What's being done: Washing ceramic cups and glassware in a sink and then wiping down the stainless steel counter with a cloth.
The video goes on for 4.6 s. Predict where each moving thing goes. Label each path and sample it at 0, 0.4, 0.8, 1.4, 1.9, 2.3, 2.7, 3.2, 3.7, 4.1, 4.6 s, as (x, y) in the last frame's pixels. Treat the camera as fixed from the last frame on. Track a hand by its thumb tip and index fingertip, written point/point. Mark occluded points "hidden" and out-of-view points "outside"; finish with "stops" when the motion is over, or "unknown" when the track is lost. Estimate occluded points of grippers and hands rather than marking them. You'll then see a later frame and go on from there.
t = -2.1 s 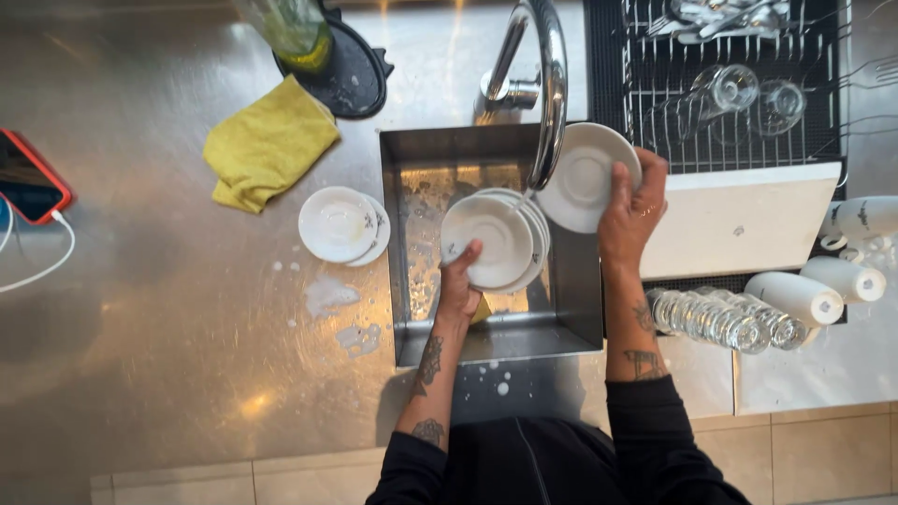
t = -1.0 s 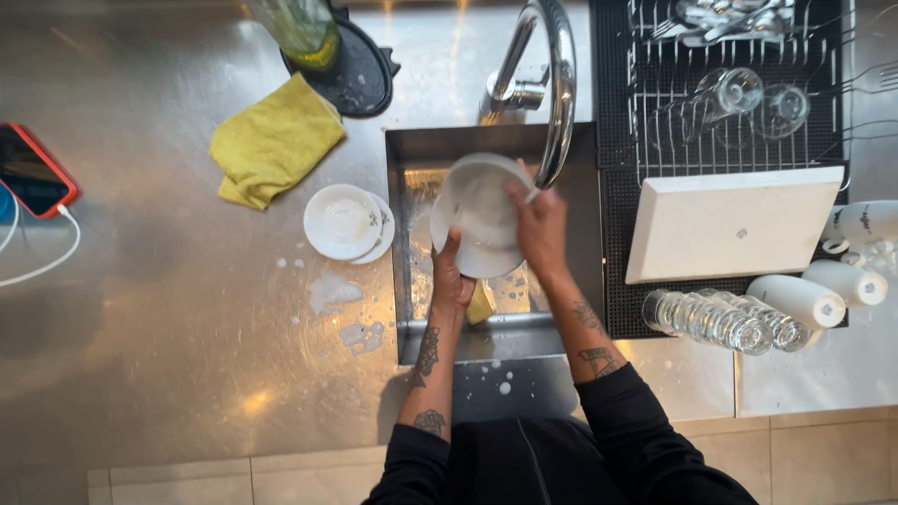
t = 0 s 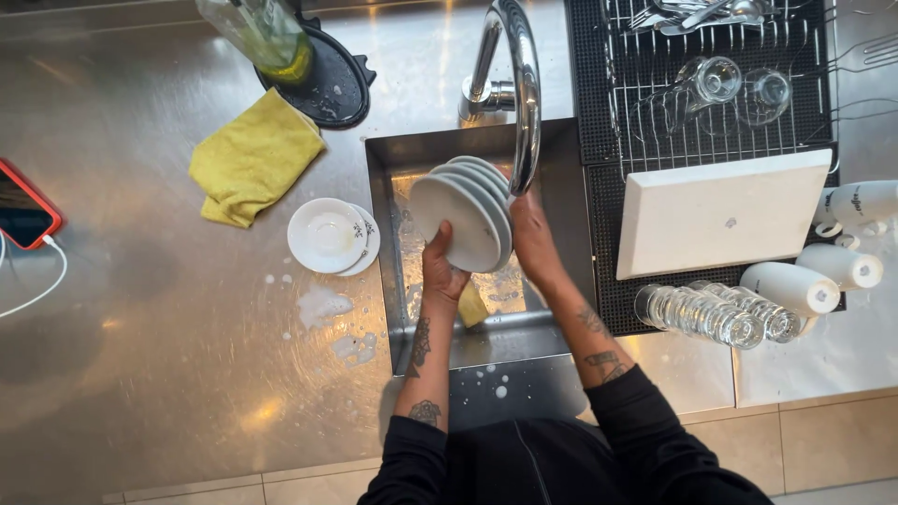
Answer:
stack of white saucers: (463, 215) (500, 212) (547, 178) (454, 218) (576, 284) outside outside outside outside outside outside
left hand: (442, 224)/(454, 206) (492, 223)/(465, 181) (542, 202)/(510, 162) (451, 244)/(441, 219) (536, 296)/(513, 250) (866, 177)/outside outside (891, 78)/(844, 30) outside/(816, 59) outside/(891, 104) (405, 273)/(389, 270)
right hand: (513, 193)/(494, 176) (552, 186)/(515, 182) (593, 176)/(569, 162) (465, 199)/(477, 177) (580, 296)/(590, 237) outside outside outside outside outside (841, 153)/outside

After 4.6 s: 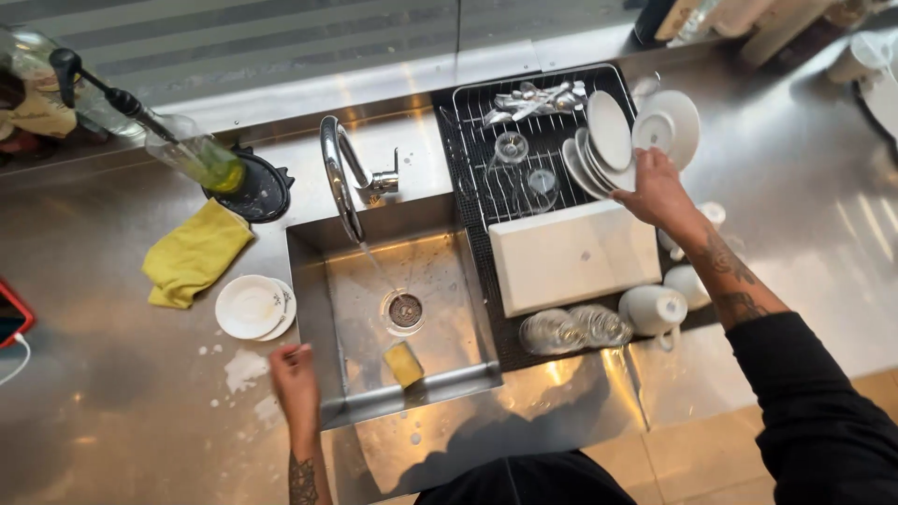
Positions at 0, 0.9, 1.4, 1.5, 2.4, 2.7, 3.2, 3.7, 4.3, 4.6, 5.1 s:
stack of white saucers: (617, 144) (550, 151) stops
pair of small white saucers: (255, 307) (325, 283) (362, 280) (357, 298) (386, 265) (333, 273) (381, 272) (347, 255) (352, 277) (391, 275) (454, 114)
left hand: (305, 347)/(295, 348) (316, 289)/(295, 281) (353, 279)/(345, 261) (346, 289)/(343, 278) (361, 258)/(385, 245) (302, 280)/(316, 274) (351, 274)/(375, 265) (326, 251)/(347, 246) (334, 273)/(356, 259) (350, 293)/(364, 288) (360, 325)/(369, 317)
right hand: (613, 192)/(638, 145) (390, 289)/(388, 289) (371, 266)/(370, 253) (362, 276)/(364, 278) (393, 263)/(411, 239) (336, 259)/(347, 250) (382, 284)/(402, 267) (349, 264)/(355, 252) (361, 300)/(362, 285) (399, 283)/(407, 267) (464, 102)/(467, 81)

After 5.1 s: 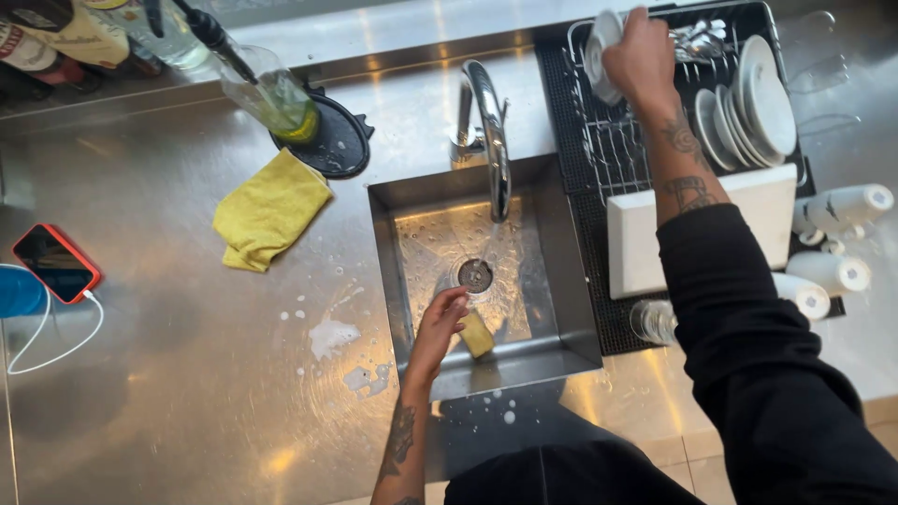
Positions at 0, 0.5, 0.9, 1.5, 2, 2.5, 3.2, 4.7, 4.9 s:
pair of small white saucers: (606, 58) (599, 90) (563, 94) stops
yellow cloth: (269, 209) (249, 208) (238, 281) (246, 464) (264, 459) (254, 470) (352, 422) (388, 348) (372, 352)
chrome faucet lever: (502, 119) (502, 119) (502, 119) (502, 119) (502, 119) (478, 97) hidden hidden hidden
left hand: (460, 302)/(465, 292) (285, 236)/(267, 212) (267, 297)/(266, 294) (266, 435)/(275, 438) (324, 433)/(288, 403) (337, 431)/(277, 416) (358, 424)/(342, 412) (405, 416)/(401, 405) (384, 411)/(366, 401)
right hand: (624, 42)/(634, 13) (607, 75)/(629, 40) (544, 212)/(560, 182) (496, 343)/(490, 318) (515, 141)/(528, 120) (492, 87)/(518, 59) (362, 388)/(343, 354) (409, 328)/(387, 325) (404, 341)/(379, 334)

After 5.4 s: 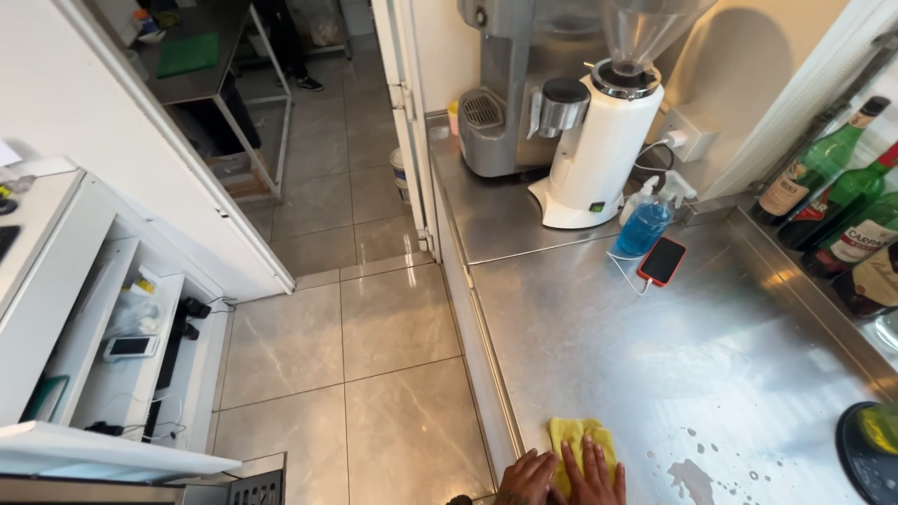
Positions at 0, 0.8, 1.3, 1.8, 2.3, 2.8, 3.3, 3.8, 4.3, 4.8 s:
yellow cloth: (581, 454) outside (556, 420) (708, 433) (591, 472) (661, 469) outside outside outside (722, 359)
left hand: (548, 479)/(553, 450) (476, 410)/(494, 395) (492, 380)/(501, 358) (501, 379)/(506, 355) (497, 375)/(501, 352) (499, 372)/(505, 350) (487, 379)/(498, 360) (455, 431)/(458, 410) (472, 417)/(475, 394) (494, 355)/(496, 331)
right hand: (556, 476)/(573, 437) outside (556, 422)/(576, 396) (707, 430)/(731, 414) (582, 498)/(603, 479) (640, 437)/(674, 440) outside outside outside (703, 334)/(739, 338)

